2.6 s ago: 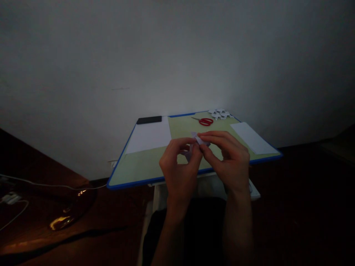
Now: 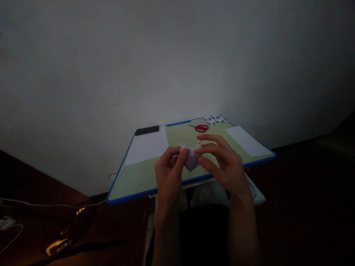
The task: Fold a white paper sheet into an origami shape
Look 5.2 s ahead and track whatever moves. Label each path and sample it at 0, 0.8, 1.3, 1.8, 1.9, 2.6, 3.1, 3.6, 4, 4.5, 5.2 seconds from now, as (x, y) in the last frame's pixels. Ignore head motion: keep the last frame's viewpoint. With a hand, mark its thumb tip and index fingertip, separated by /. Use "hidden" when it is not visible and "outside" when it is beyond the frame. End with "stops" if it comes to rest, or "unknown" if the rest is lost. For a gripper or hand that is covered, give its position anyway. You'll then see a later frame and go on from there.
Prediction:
folded white origami paper: (191, 157) (191, 165) (189, 164) (189, 163) (188, 163) (186, 166) (188, 169) (186, 169) (188, 170) (186, 168) (183, 179)
left hand: (189, 150)/(187, 152) (191, 151)/(190, 156) (188, 150)/(185, 154) (188, 152)/(185, 155) (188, 152)/(185, 155) (186, 153)/(184, 156) (189, 156)/(187, 159) (189, 157)/(187, 160) (190, 158)/(188, 161) (188, 155)/(186, 158) (185, 164)/(184, 168)
right hand: (198, 159)/(195, 153) (198, 168)/(198, 168) (194, 161)/(194, 156) (194, 162)/(197, 165) (194, 161)/(196, 161) (193, 168)/(188, 159) (195, 175)/(197, 174) (192, 175)/(189, 176) (196, 174)/(196, 174) (192, 167)/(191, 164) (192, 180)/(183, 174)

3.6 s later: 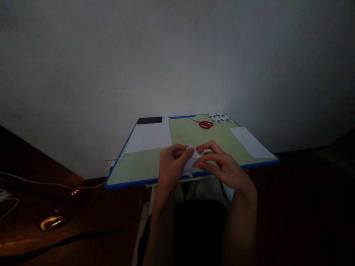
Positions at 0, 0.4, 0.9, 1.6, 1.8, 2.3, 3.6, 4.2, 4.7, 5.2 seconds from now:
folded white origami paper: (191, 161) (193, 161) (192, 159) (187, 170) (187, 179) (188, 182) (189, 182) (192, 172) (195, 150) (194, 139)
left hand: (195, 149)/(193, 152) (197, 150)/(194, 153) (195, 147)/(192, 150) (190, 155)/(189, 159) (189, 164)/(188, 168) (189, 166)/(188, 170) (189, 166)/(189, 170) (189, 163)/(188, 164) (190, 144)/(186, 145) (189, 133)/(182, 139)
right hand: (198, 167)/(194, 168) (202, 166)/(201, 167) (198, 159)/(198, 156) (197, 172)/(189, 165) (198, 181)/(189, 172) (200, 182)/(191, 178) (204, 182)/(192, 181) (202, 172)/(208, 162) (201, 146)/(206, 154) (201, 137)/(204, 140)

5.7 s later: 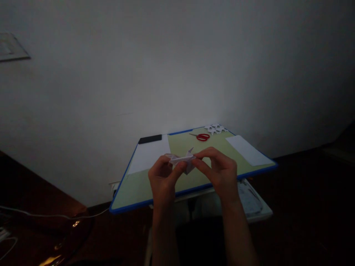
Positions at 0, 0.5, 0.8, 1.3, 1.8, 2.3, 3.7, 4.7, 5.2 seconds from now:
folded white origami paper: (185, 161) (188, 164) (190, 164) (187, 162) (187, 159) (188, 156) (189, 173) (191, 173) (191, 174)
left hand: (186, 162)/(178, 164) (192, 166)/(184, 168) (189, 167)/(183, 166) (177, 160)/(177, 163) (181, 159)/(180, 157) (187, 158)/(183, 159) (182, 175)/(187, 170) (188, 182)/(192, 176) (187, 185)/(192, 177)
right hand: (194, 161)/(195, 161) (195, 165)/(199, 168) (199, 162)/(200, 166) (195, 158)/(197, 159) (190, 160)/(192, 163) (189, 156)/(192, 157) (200, 176)/(191, 173) (201, 179)/(191, 178) (199, 185)/(190, 179)

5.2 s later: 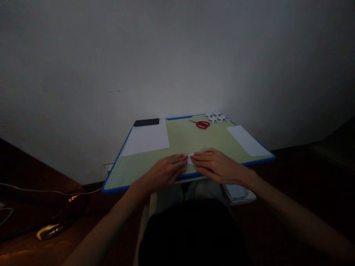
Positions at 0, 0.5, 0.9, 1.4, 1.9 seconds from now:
right hand: (197, 170)/(188, 164) (201, 188)/(190, 161) (200, 183)/(189, 163) (196, 179)/(189, 164) (193, 183)/(188, 164)

